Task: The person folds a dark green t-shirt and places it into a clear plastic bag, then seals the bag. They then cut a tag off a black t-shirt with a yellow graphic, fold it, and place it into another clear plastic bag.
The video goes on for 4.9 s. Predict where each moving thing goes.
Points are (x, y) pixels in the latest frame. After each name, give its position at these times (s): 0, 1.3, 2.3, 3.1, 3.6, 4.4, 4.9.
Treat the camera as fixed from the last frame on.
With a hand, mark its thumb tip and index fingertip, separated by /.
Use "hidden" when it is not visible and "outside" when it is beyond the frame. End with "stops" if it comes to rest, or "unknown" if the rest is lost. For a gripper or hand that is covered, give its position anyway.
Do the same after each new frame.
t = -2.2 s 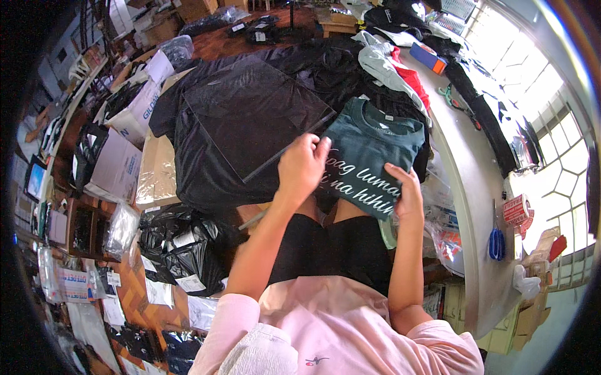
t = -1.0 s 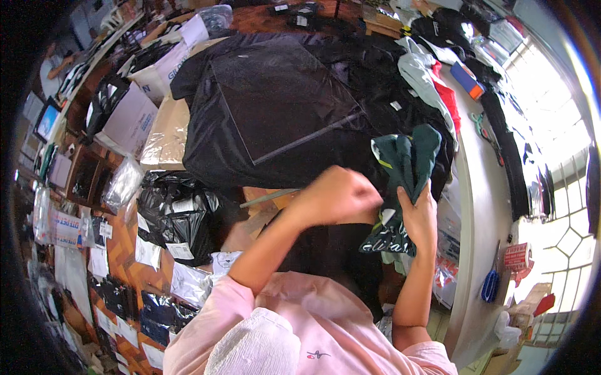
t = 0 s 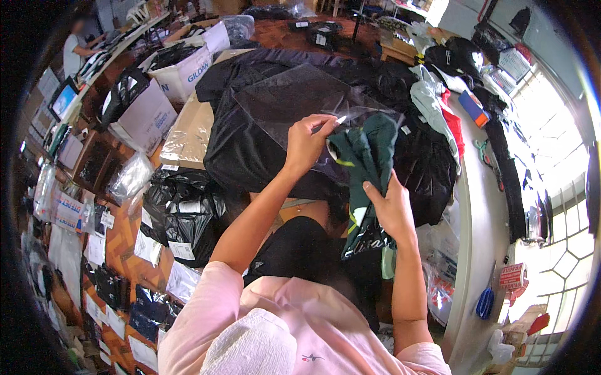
dark green t-shirt with white lettering: (368, 178) (356, 146) (330, 150) (352, 180) (354, 191) (345, 173) (333, 148)
clear plastic bag: (310, 112) (334, 93) (313, 118) (345, 149) (346, 159) (336, 161) (330, 153)
left hand: (332, 122)/(333, 119) (332, 148)/(305, 111) (271, 126)/(293, 124) (281, 150)/(306, 146) (298, 171)/(329, 166) (303, 173)/(333, 173) (292, 165)/(337, 157)
right hand: (368, 184)/(377, 169) (354, 131)/(363, 120) (351, 143)/(358, 121) (394, 218)/(384, 209) (385, 241)/(382, 237) (370, 206)/(371, 197) (366, 177)/(362, 172)

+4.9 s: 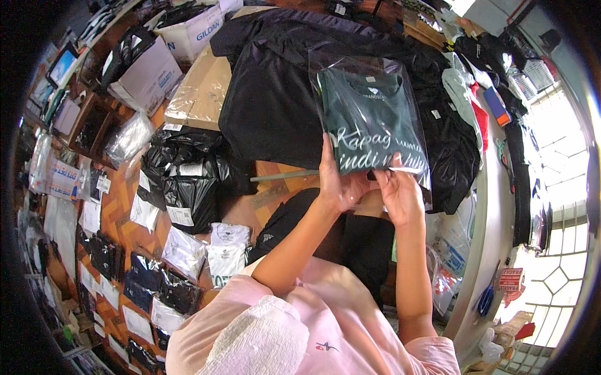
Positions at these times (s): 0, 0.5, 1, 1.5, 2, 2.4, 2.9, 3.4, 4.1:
dark green t-shirt with white lettering: (368, 122) (364, 111) (361, 100) (374, 118) (377, 131) (379, 130) (378, 127) (381, 131) (359, 96)
clear plastic bag: (368, 127) (365, 122) (363, 119) (377, 135) (381, 144) (387, 145) (390, 142) (392, 149) (352, 118)
left hand: (322, 134)/(370, 132) (362, 160)/(328, 134) (345, 183)/(330, 138) (403, 209)/(402, 186) (442, 182)/(445, 169) (444, 166)/(447, 154) (467, 176)/(466, 165) (335, 80)/(312, 71) (321, 60)/(313, 38)
right hand: (398, 158)/(393, 152) (381, 140)/(379, 135) (373, 125)/(370, 125) (399, 150)/(400, 160) (417, 168)/(418, 150) (408, 153)/(408, 132) (387, 95)/(391, 77) (370, 102)/(384, 85) (381, 201)/(382, 179)

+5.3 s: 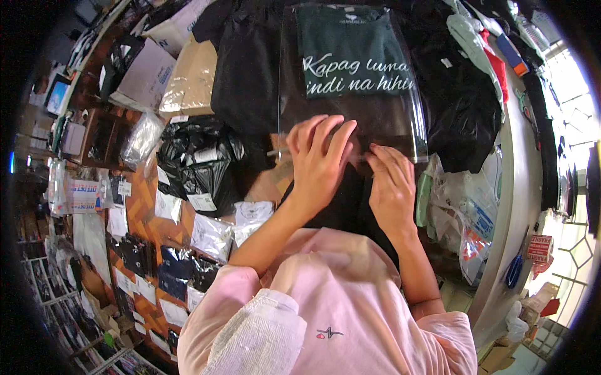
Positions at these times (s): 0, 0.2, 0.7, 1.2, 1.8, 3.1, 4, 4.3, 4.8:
clear plastic bag: (351, 80) (357, 73) (355, 73) (348, 87) (352, 87) (353, 85) (354, 88) (347, 95) (350, 88)
left hand: (347, 144)/(349, 131) (362, 100)/(370, 93) (368, 106)/(375, 98) (295, 167)/(284, 151) (312, 160)/(332, 147) (301, 152)/(313, 153) (302, 155)/(279, 125) (294, 162)/(276, 128) (298, 157)/(272, 119)
right hand: (378, 169)/(374, 156) (357, 128)/(349, 101) (334, 99)/(336, 72) (341, 168)/(338, 156) (339, 167)/(339, 157) (319, 170)/(317, 160) (322, 177)/(316, 162) (321, 183)/(321, 173) (319, 175)/(311, 158)

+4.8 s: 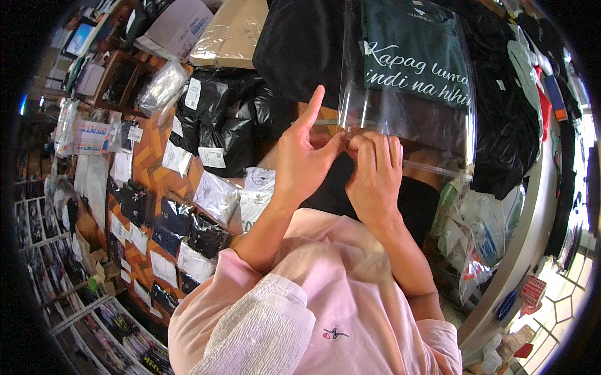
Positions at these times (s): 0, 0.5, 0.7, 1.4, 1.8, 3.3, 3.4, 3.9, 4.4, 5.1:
dark green t-shirt with white lettering: (414, 53) (414, 53) (414, 53) (414, 53) (414, 53) (414, 53) (414, 53) (419, 63) (413, 62) (406, 63)
clear plastic bag: (409, 80) (405, 81) (403, 86) (407, 81) (406, 80) (402, 80) (402, 80) (414, 72) (411, 63) (403, 62)
left hand: (341, 137)/(320, 89) (326, 124)/(312, 90) (330, 132)/(319, 97) (326, 121)/(309, 83) (333, 128)/(319, 88) (286, 103)/(278, 82) (307, 97)/(299, 67) (331, 103)/(337, 97) (321, 67)/(329, 74) (325, 74)/(315, 72)
right hand: (357, 161)/(355, 142) (387, 196)/(387, 194) (385, 182)/(392, 175) (347, 163)/(348, 154) (341, 151)/(345, 142) (488, 232)/(495, 223) (482, 200)/(494, 188) (463, 153)/(463, 145) (468, 120)/(462, 123) (462, 106)/(469, 116)

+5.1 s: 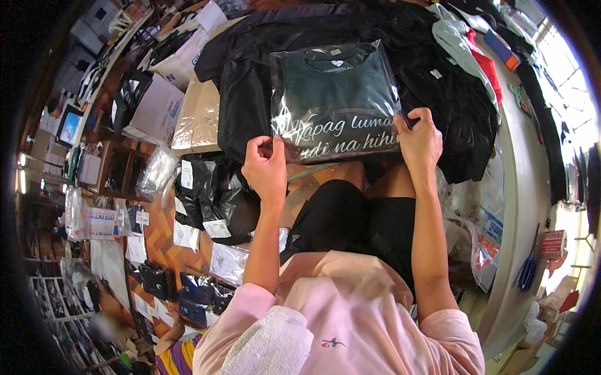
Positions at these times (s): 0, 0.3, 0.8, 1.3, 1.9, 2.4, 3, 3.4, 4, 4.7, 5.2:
dark green t-shirt with white lettering: (338, 101) (337, 102) (339, 110) (336, 118) (311, 133) (289, 148) (209, 246) (238, 250) (261, 246) stops
clear plastic bag: (336, 101) (335, 103) (340, 110) (334, 119) (310, 134) (287, 149) (209, 246) (238, 250) (261, 246) stops
black t-shirt with yellow graphic: (426, 75) (426, 75) (426, 75) (426, 75) (426, 75) (426, 75) (426, 75) (426, 75) (426, 75) (426, 75) (415, 109)
small white sticker tag: (436, 74) (436, 74) (436, 74) (436, 74) (436, 74) (436, 74) (436, 74) (436, 74) (436, 74) (436, 74) (414, 116)
left hand: (275, 139)/(268, 140) (290, 126)/(282, 105) (320, 144)/(302, 113) (307, 163)/(271, 164) (293, 168)/(288, 163) (268, 187)/(265, 184) (197, 251)/(196, 249) (231, 262)/(236, 265) (195, 179)/(172, 183) (250, 122)/(244, 111) (385, 139)/(378, 122)
right hand: (401, 116)/(412, 121) (394, 111)/(406, 92) (367, 146)/(384, 113) (382, 79)/(382, 64) (400, 75)/(400, 69) (400, 75)/(399, 70) (406, 77)/(401, 68) (406, 76)/(402, 67) (398, 81)/(395, 72) (454, 107)/(471, 98) (413, 176)/(417, 171)

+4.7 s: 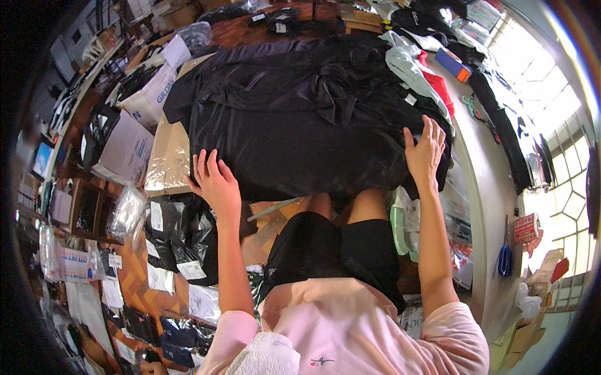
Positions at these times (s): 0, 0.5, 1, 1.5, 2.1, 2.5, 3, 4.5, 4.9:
black t-shirt with yellow graphic: (371, 98) (372, 138) (322, 139) (311, 175) (306, 178) (303, 180) (303, 179) (307, 175) (298, 170)
small white sticker tag: (410, 99) (373, 144) (382, 219) (400, 233) (410, 219) (399, 208) (394, 204) (384, 239) hidden
small translucent logo film: hidden hidden hidden hidden (397, 256) (392, 242) hidden hidden hidden
left hand: (221, 162)/(214, 151) (348, 168)/(340, 153) (380, 216)/(390, 190) (394, 216)/(394, 210) (384, 239)/(371, 246) (377, 222)/(380, 231) (380, 223)/(388, 218) (377, 232)/(383, 224) (378, 217)/(383, 202)
right hand: (410, 129)/(425, 118) (378, 198)/(381, 193) (393, 195)/(389, 184) (395, 255)/(410, 225) (411, 217)/(417, 216) (399, 238)/(409, 219) (447, 228)/(456, 220) (400, 223)/(396, 218) (507, 269)/(514, 269)

